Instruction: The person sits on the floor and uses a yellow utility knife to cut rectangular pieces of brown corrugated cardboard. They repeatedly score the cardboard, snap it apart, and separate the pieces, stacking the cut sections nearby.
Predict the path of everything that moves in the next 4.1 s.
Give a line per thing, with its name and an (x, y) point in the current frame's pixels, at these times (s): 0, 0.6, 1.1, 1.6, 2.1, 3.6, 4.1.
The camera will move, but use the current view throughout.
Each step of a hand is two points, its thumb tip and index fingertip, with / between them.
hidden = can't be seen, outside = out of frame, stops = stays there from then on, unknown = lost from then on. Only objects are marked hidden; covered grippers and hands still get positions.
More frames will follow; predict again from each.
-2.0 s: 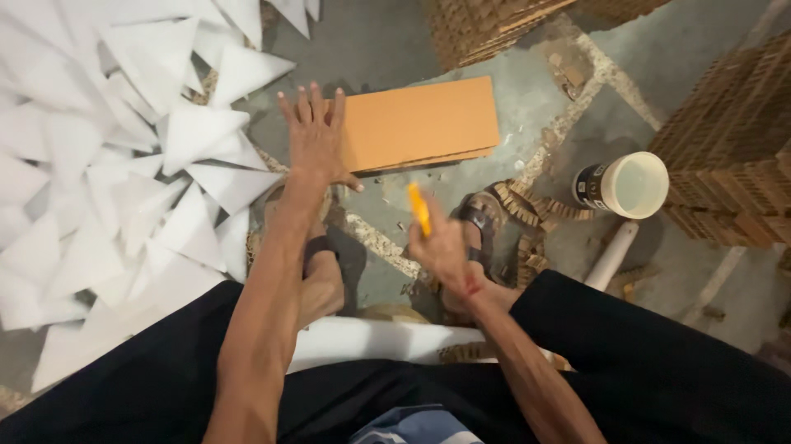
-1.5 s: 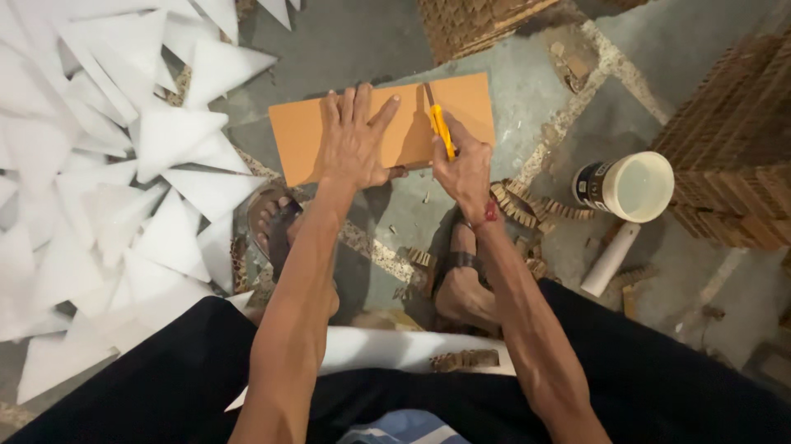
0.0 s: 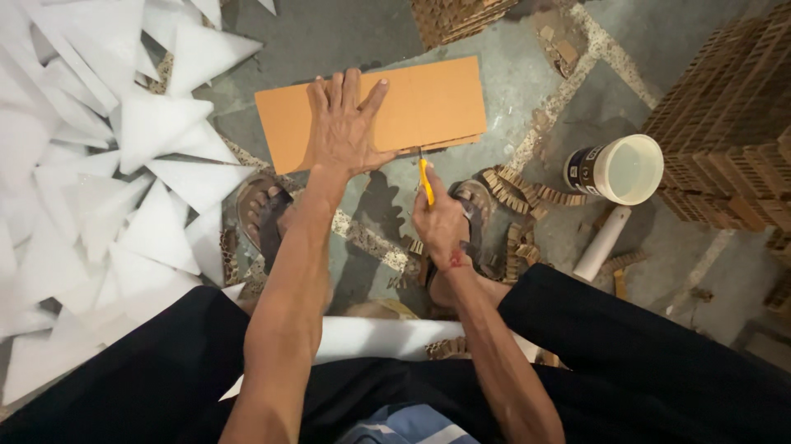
yellow utility knife: (425, 180) (423, 147) (412, 135) (371, 122) stops
left hand: (394, 155)/(382, 78) (395, 167)/(389, 90) (384, 178)/(375, 77) (341, 169)/(342, 91) (336, 166)/(343, 91) (345, 166)/(343, 92) (343, 167)/(343, 92)
right hand: (421, 190)/(428, 165) (417, 152)/(429, 123) (409, 140)/(416, 114) (368, 129)/(374, 101) stops

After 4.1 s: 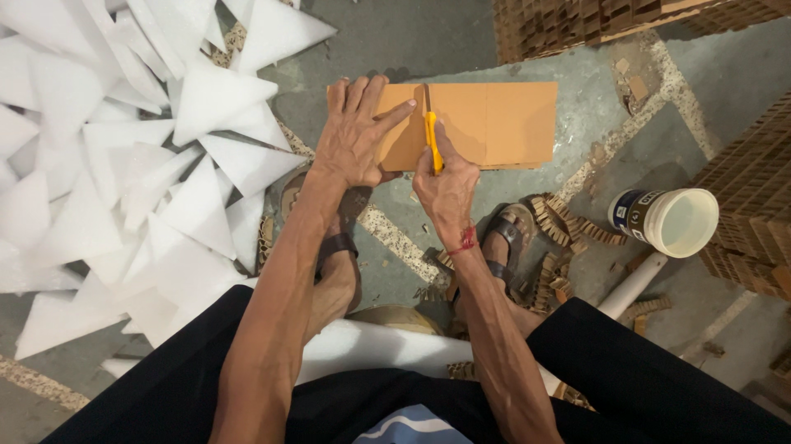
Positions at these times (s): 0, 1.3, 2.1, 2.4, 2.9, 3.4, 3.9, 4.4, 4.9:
yellow utility knife: (433, 138) (434, 139) (434, 138) (432, 121) (429, 114) (431, 134) (434, 158) (434, 179) (435, 196)
right hand: (430, 149)/(439, 118) (431, 152)/(440, 120) (430, 148)/(438, 117) (429, 137)/(435, 104) (428, 129)/(433, 99) (428, 145)/(433, 114) (431, 170)/(436, 140) (432, 191)/(437, 160) (434, 206)/(437, 178)

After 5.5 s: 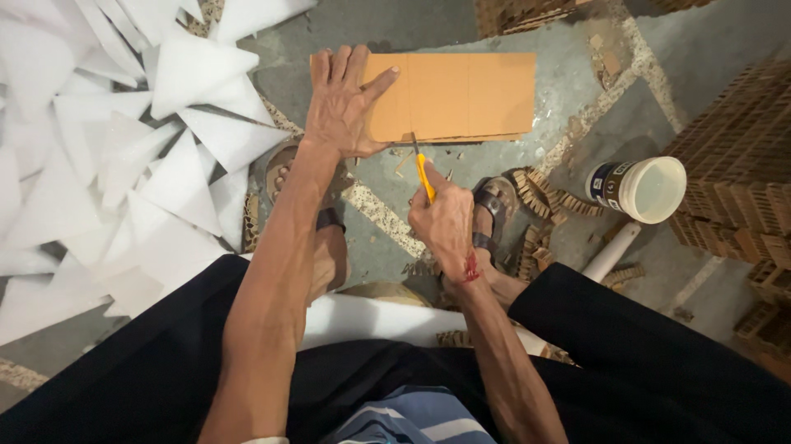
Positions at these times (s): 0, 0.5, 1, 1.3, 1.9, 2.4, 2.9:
yellow utility knife: (424, 175) (420, 208) (438, 94) (421, 90) (414, 75) (419, 147) (414, 174)
right hand: (422, 190)/(426, 162) (435, 216)/(436, 212) (433, 104)/(448, 77) (419, 101)/(426, 73) (417, 87)/(417, 79) (420, 157)/(417, 140) (409, 186)/(417, 161)

